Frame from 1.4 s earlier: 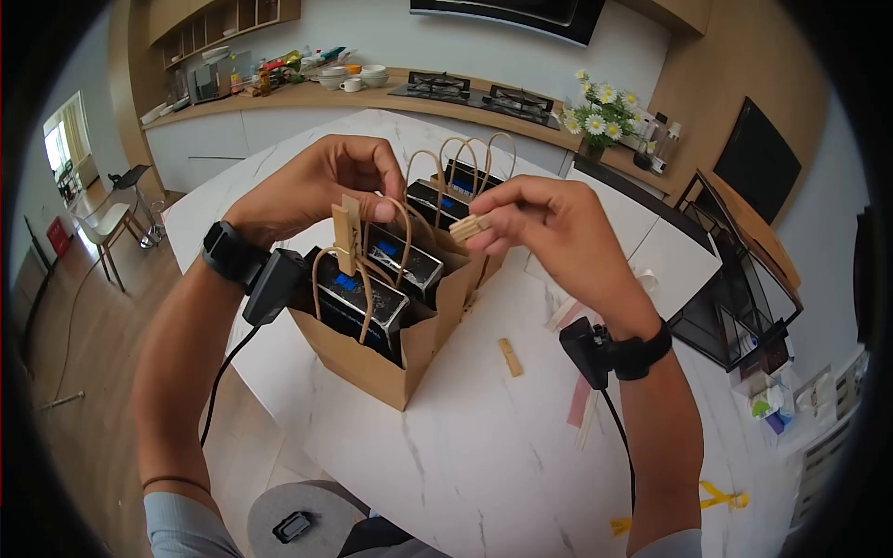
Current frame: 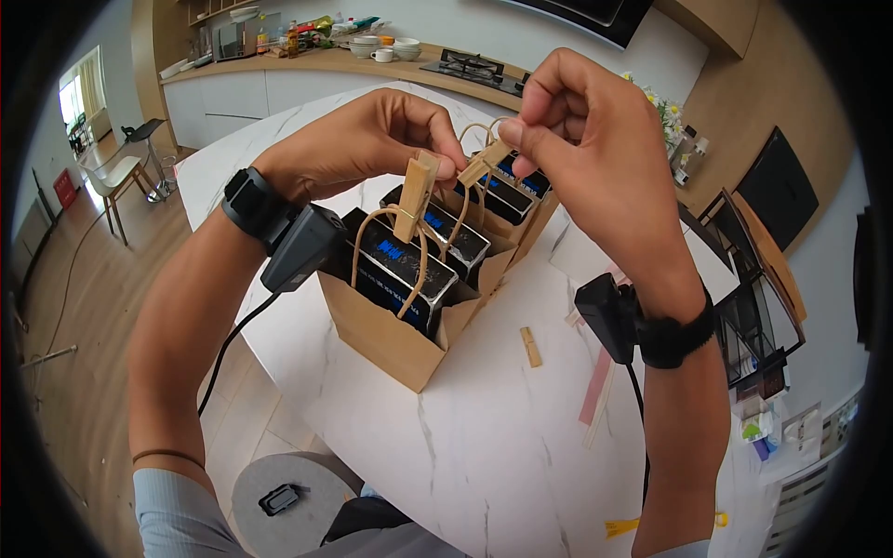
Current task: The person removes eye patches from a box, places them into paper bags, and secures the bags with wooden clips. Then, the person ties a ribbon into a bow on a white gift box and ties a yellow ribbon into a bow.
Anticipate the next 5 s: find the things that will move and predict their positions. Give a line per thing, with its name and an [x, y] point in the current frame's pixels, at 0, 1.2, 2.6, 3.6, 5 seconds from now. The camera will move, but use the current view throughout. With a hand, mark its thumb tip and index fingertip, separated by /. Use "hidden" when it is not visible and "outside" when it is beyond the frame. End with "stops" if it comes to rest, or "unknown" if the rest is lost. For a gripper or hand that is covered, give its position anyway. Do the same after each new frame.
left hand: [456, 176]/[456, 170] [452, 176]/[446, 166] [449, 167]/[444, 159] [487, 166]/[463, 167] [473, 169]/[490, 135]
right hand: [515, 125]/[531, 122] [490, 121]/[497, 120] [496, 128]/[504, 124] [471, 199]/[487, 189] [481, 195]/[478, 201]

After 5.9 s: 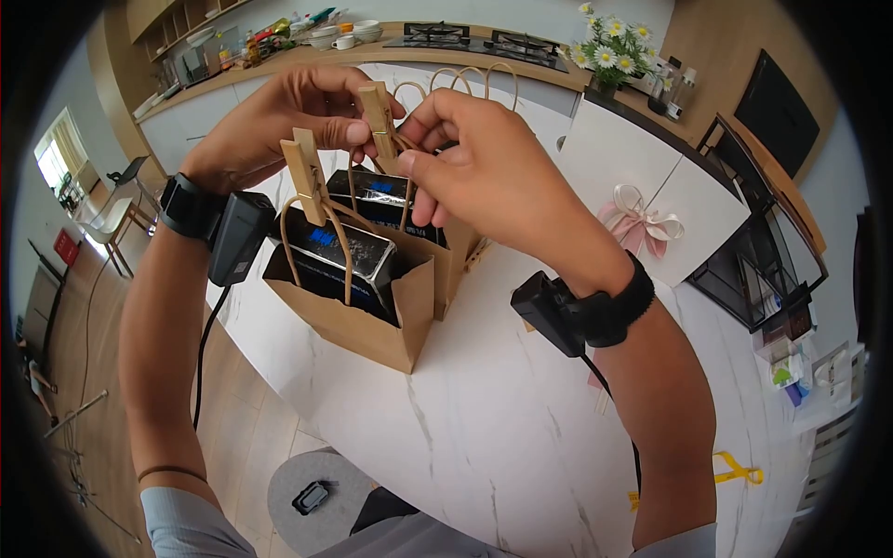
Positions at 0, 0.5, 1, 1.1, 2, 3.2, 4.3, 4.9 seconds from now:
wooden clothespin: [529, 324] [529, 324] [529, 324] [529, 324] [529, 324] hidden [452, 61] [447, 58]
left hand: [369, 136]/[396, 106] [372, 133]/[380, 113] [362, 137]/[384, 92] [355, 129]/[376, 81] [386, 128]/[408, 107] [417, 106]/[437, 88] [425, 94]/[437, 89] [426, 89]/[426, 86]
right hand: [397, 161]/[407, 151] [374, 121]/[389, 94] [383, 118]/[388, 79] [385, 149]/[384, 100] [376, 113]/[377, 95] [535, 276]/[529, 266] [471, 51]/[475, 52] [462, 42]/[463, 41]

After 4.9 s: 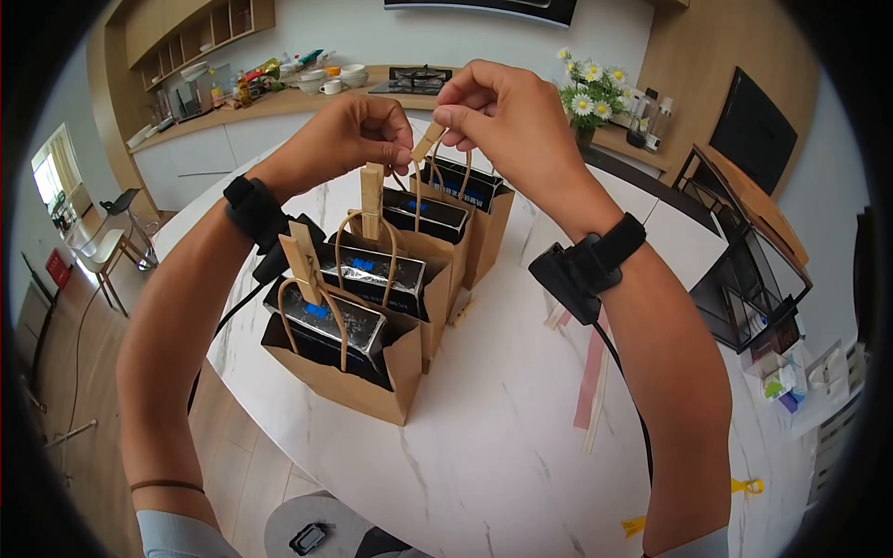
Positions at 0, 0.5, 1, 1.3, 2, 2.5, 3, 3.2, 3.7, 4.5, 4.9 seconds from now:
wooden clothespin: [427, 142] [427, 142] [415, 148] [411, 152] [411, 155] [413, 149] [416, 138] [416, 140] [414, 145] [415, 137] [415, 137]
wooden clothespin: [462, 308] [462, 308] [462, 308] [462, 308] [462, 308] [462, 308] [462, 308] [462, 308] [462, 308] [470, 298] [492, 265]
left hand: [409, 157]/[409, 153] [401, 151]/[402, 155] [399, 156]/[397, 153] [395, 152]/[393, 142] [399, 157]/[401, 147] [399, 156]/[398, 148] [414, 144]/[421, 118] [426, 156]/[439, 125] [415, 170]/[427, 137] [429, 163]/[457, 113] [463, 151]/[479, 122]
right hand: [443, 112]/[443, 109] [437, 106]/[435, 98] [408, 110]/[409, 96] [411, 114]/[408, 109] [404, 121]/[402, 101] [415, 117]/[414, 103] [418, 148]/[430, 103] [416, 173]/[433, 139] [426, 171]/[431, 155] [486, 323]/[467, 311] [498, 272]/[499, 274]

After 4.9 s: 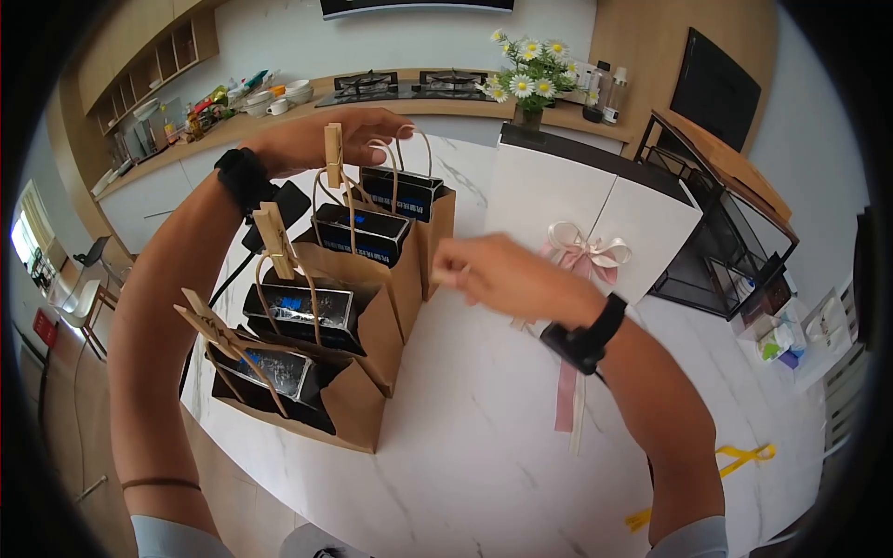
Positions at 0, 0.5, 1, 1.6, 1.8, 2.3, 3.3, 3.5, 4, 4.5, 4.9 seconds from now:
wooden clothespin: [438, 276] [399, 131] [397, 128] [388, 129] [388, 138] [387, 138] [389, 133] [392, 136] [395, 126] stops
left hand: [387, 159]/[407, 123] [386, 148]/[383, 146] [384, 142]/[379, 139] [381, 138]/[378, 139] [378, 135]/[377, 138] [383, 148]/[384, 135] [380, 140]/[375, 138] [385, 145]/[382, 140] [387, 148]/[387, 131] [383, 142]/[386, 129] [400, 152]/[406, 131]
right hand: [444, 284]/[447, 285] [407, 110]/[411, 98] [392, 103]/[413, 101] [382, 95]/[401, 97] [378, 106]/[399, 107] [368, 107]/[390, 107] [377, 101]/[398, 98] [370, 116]/[394, 108] [409, 156]/[407, 132] [407, 158]/[409, 151] [405, 150]/[408, 135]

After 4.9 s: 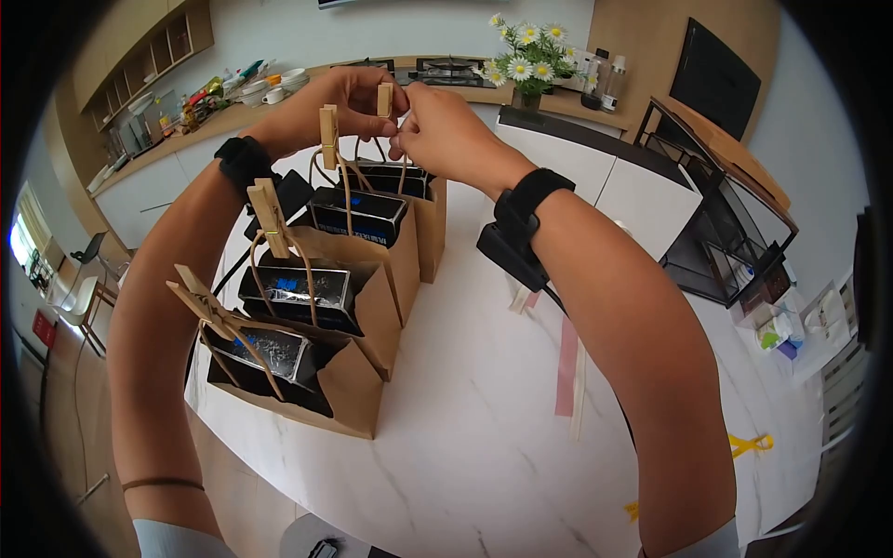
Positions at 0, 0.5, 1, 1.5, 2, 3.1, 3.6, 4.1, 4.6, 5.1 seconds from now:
yellow ribbon: [742, 445] [742, 445] [742, 445] [713, 475] [764, 444] stops
white gift box: [593, 188] [593, 188] [593, 188] [593, 188] [593, 188] [591, 224] [623, 353] [627, 403] [624, 391] [624, 391]
pink and cream ribbon: [568, 363] [568, 363] [568, 363] [568, 363] [568, 363] [568, 363] [568, 363] [568, 363] [642, 393] [634, 380]
left hand: [396, 132]/[403, 112] [327, 95]/[334, 77] [47, 264]/[72, 177] [610, 492]/[614, 480] [575, 391]/[578, 382] [508, 255]/[480, 224] [548, 379]/[528, 333] [543, 428]/[530, 389] [596, 491]/[609, 451] [565, 419]/[582, 409]
right hand: [401, 131]/[405, 117] [460, 129]/[461, 106] [673, 404]/[665, 390] [685, 480]/[692, 473] [674, 375]/[677, 360] [650, 282]/[662, 282] [691, 351]/[699, 366] [708, 403]/[706, 410] [647, 490]/[640, 474] [647, 472]/[659, 456]

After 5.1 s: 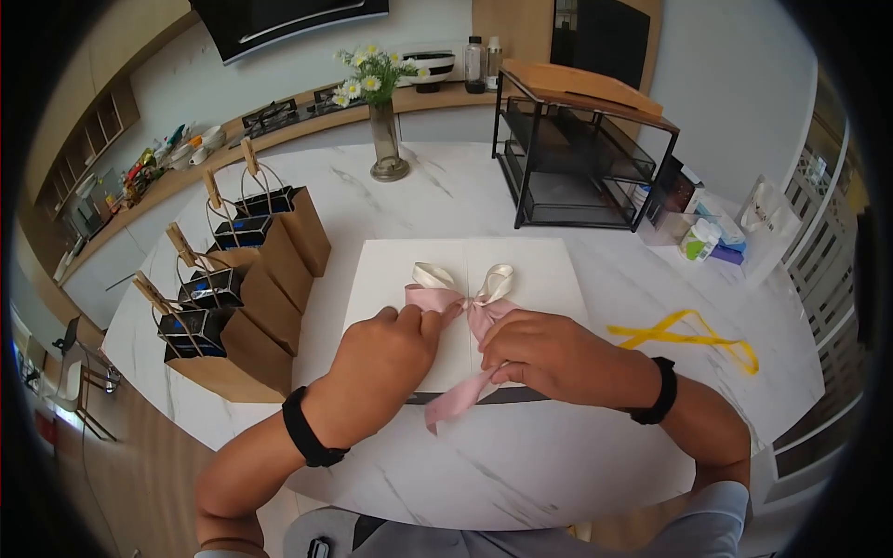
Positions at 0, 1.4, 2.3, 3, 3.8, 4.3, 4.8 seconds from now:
pink and cream ribbon: [467, 303] [485, 307] [470, 199] [545, 297] [478, 301] stops
left hand: [404, 347]/[410, 333] [295, 394]/[299, 385] [477, 55]/[473, 86] [503, 329]/[515, 316] [303, 249]/[321, 212] [290, 300]/[336, 246] [418, 318]/[422, 305]
right hand: [500, 386]/[506, 367] [683, 275]/[675, 288] [435, 288]/[428, 246] [608, 205]/[610, 174] [602, 264]/[614, 277] [607, 257]/[601, 216] [529, 297]/[522, 285]

